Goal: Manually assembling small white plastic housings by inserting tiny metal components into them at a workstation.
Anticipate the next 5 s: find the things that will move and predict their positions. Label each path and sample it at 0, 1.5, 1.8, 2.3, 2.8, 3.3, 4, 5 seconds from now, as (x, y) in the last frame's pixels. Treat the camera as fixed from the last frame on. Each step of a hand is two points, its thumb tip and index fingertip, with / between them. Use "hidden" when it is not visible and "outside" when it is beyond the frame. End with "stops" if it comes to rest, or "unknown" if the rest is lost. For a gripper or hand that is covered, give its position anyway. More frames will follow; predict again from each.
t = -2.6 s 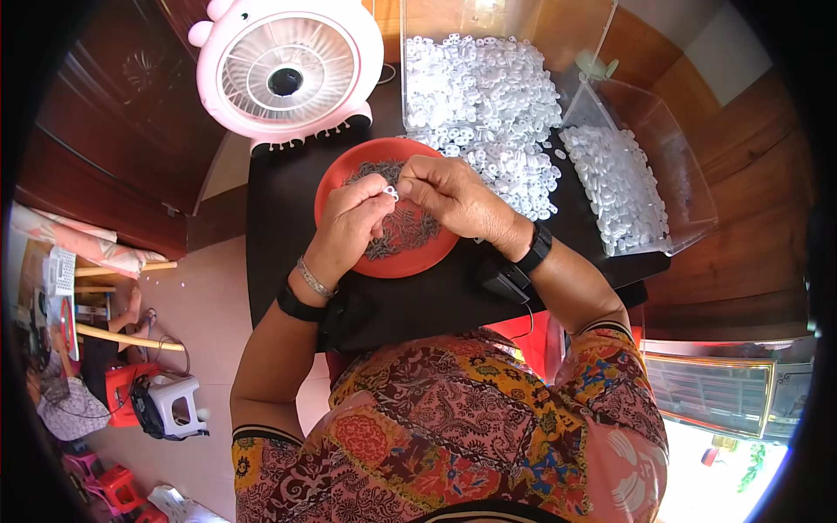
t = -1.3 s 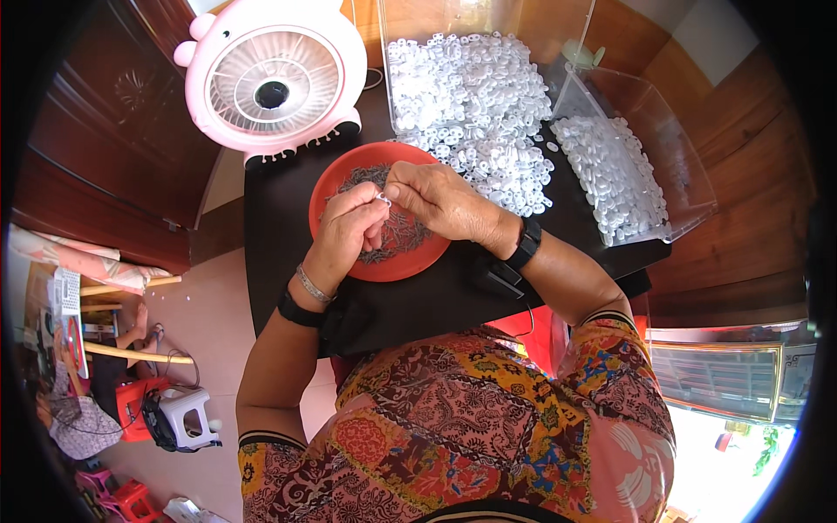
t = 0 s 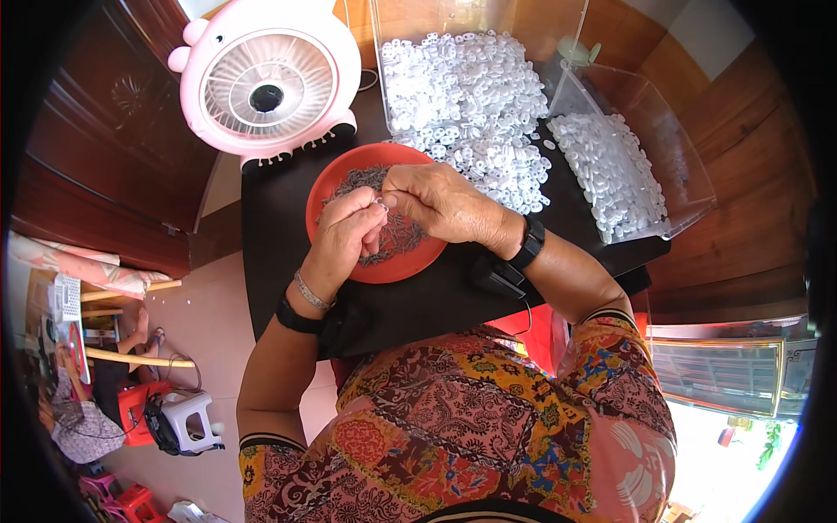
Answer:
white plastic housing base: (381, 203) (358, 192) (356, 189) (350, 186) (356, 188) (351, 185) hidden (354, 183)
left hand: (378, 203)/(380, 225) (352, 190)/(357, 212) (352, 191)/(361, 208) (340, 188)/(356, 182) (350, 191)/(359, 205) (346, 183)/(358, 202) unknown
right hand: (388, 201)/(395, 199) (456, 138)/(449, 129) (443, 157)/(440, 153) (447, 158)/(444, 153) (469, 132)/(465, 127) (470, 137)/(464, 138) (449, 153)/(447, 145) (450, 150)/(447, 147)

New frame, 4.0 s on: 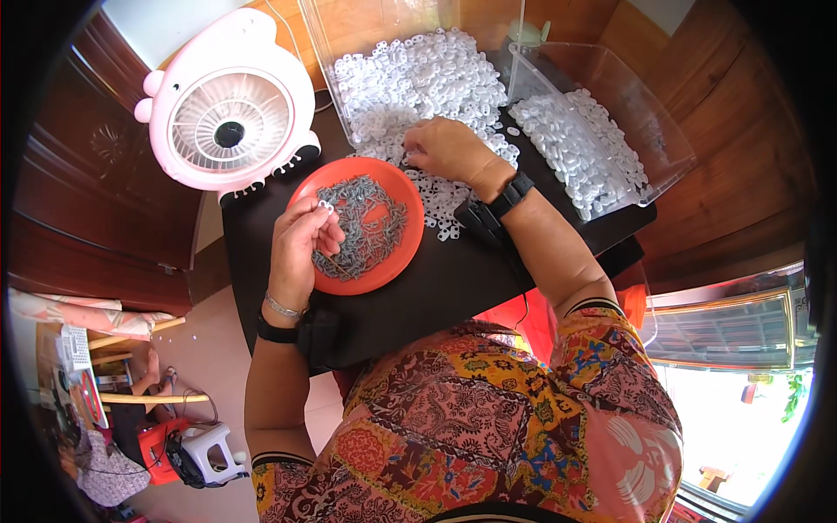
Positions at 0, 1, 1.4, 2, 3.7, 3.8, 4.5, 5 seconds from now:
white plastic housing base: hidden (321, 201) (319, 201) (307, 198) (331, 205) (329, 206) (336, 207) (344, 209)
right hand: (413, 156)/(411, 148) (414, 153)/(411, 151) (428, 139)/(424, 139) (414, 139)/(416, 134) (358, 197)/(346, 185) (358, 194)/(346, 183) (357, 196)/(346, 185) (356, 204)/(344, 196)

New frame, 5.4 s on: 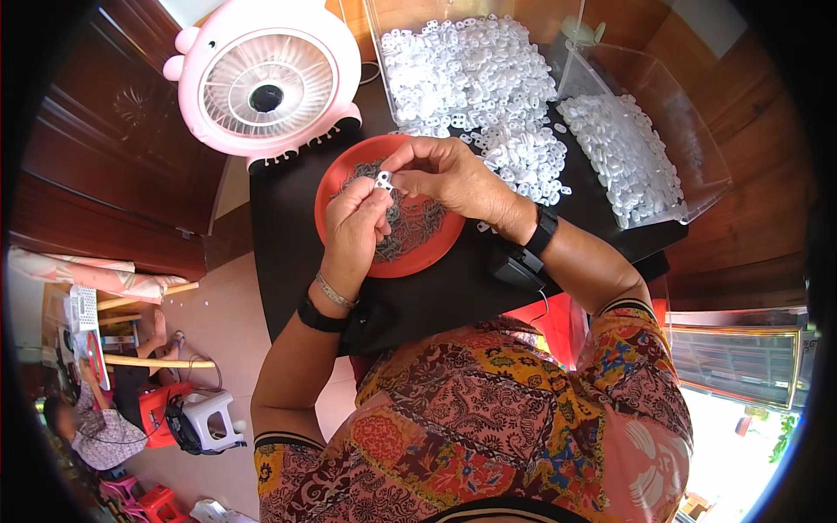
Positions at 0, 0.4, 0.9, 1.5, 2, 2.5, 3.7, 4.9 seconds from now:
white plastic housing base: (383, 186) (384, 186) (386, 191) (380, 182) (379, 185) (386, 189) (388, 192) (391, 212)
white plastic housing cover: (383, 177) (381, 179) (386, 184) (378, 178) (379, 181) (386, 185) (388, 189) (391, 208)
left hand: (382, 190)/(389, 207) (383, 191)/(390, 204) (371, 183)/(391, 192) (374, 183)/(390, 190) (375, 185)/(389, 196) (383, 191)/(387, 211) (380, 191)/(397, 196) (374, 202)/(391, 231)
right hand: (395, 182)/(384, 174) (393, 183)/(381, 174) (394, 205)/(382, 177) (394, 191)/(385, 172) (394, 195)/(379, 180) (400, 195)/(383, 184) (396, 210)/(380, 186) (395, 240)/(389, 209)

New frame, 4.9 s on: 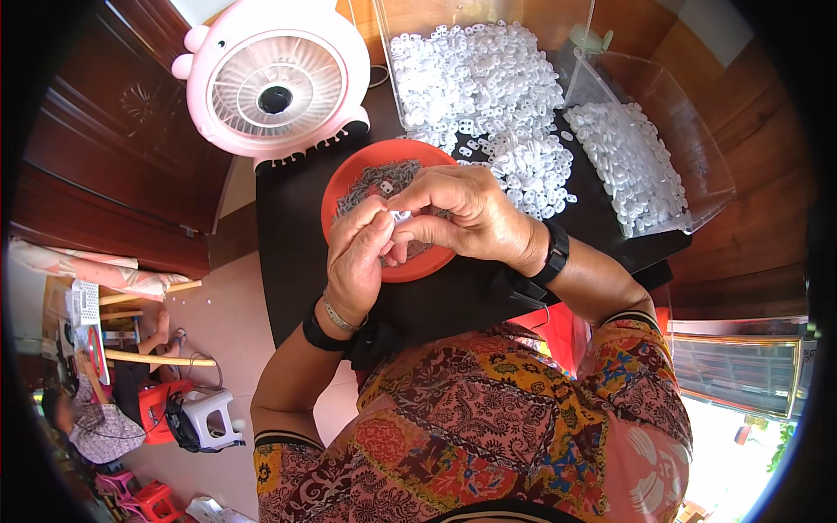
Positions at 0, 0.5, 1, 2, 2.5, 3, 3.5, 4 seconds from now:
left hand: (382, 207)/(398, 236) (377, 201)/(399, 219) (378, 214)/(385, 244) (371, 205)/(383, 234) (370, 181)/(387, 195) (363, 174)/(378, 188) (350, 168)/(364, 184) (349, 165)/(364, 178)
right hand: (402, 246)/(397, 215) (397, 231)/(393, 205) (396, 248)/(395, 224) (393, 231)/(390, 209) (614, 81)/(613, 73) (466, 148)/(466, 146) (440, 146)/(441, 140) (400, 184)/(403, 175)

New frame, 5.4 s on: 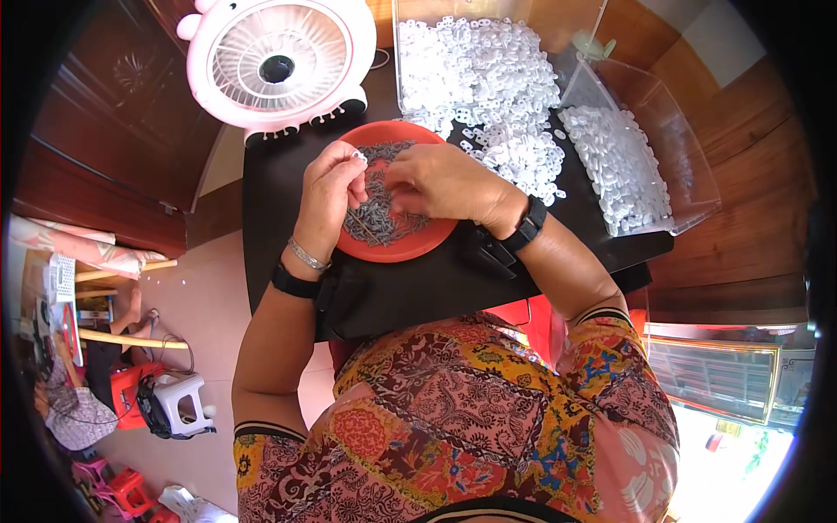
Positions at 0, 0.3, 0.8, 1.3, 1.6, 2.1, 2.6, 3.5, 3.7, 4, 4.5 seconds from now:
white plastic housing base: (360, 157) (356, 153) (368, 159) (390, 172) (378, 165) (373, 162) (380, 167) (372, 160) (373, 163) (374, 169) (380, 171)
left hand: (357, 157)/(363, 169) (354, 155)/(360, 166) (365, 160)/(372, 167) (389, 177)/(389, 180) (372, 165)/(381, 174) (365, 165)/(376, 171) (377, 170)/(385, 177) (372, 162)/(373, 178) (370, 164)/(370, 182) (371, 168)/(370, 184) (378, 170)/(376, 186)
right hand: (404, 201)/(400, 189) (396, 208)/(394, 197) (386, 157)/(392, 167) (383, 151)/(389, 174) (385, 158)/(386, 176) (385, 169)/(386, 177) (395, 176)/(391, 176) (387, 159)/(381, 162) (388, 163)/(383, 167) (386, 166)/(384, 169) (391, 166)/(396, 172)

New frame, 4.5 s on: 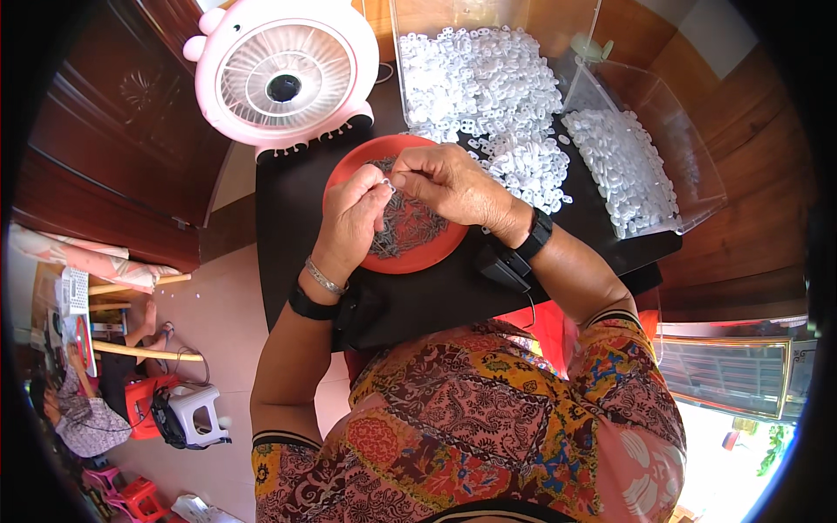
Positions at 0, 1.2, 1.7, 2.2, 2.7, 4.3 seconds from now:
white plastic housing cover: hidden hidden hidden (432, 133) (382, 170) (385, 178)
left hand: (387, 185)/(385, 201) (385, 187)/(386, 204) (380, 181)/(379, 200) (380, 177)/(386, 195) (366, 173)/(379, 186) (373, 174)/(389, 183)
right hand: (399, 180)/(403, 186) (392, 179)/(400, 179) (468, 125)/(469, 125) (435, 137)/(432, 130) (393, 181)/(385, 172) (389, 200)/(381, 175)

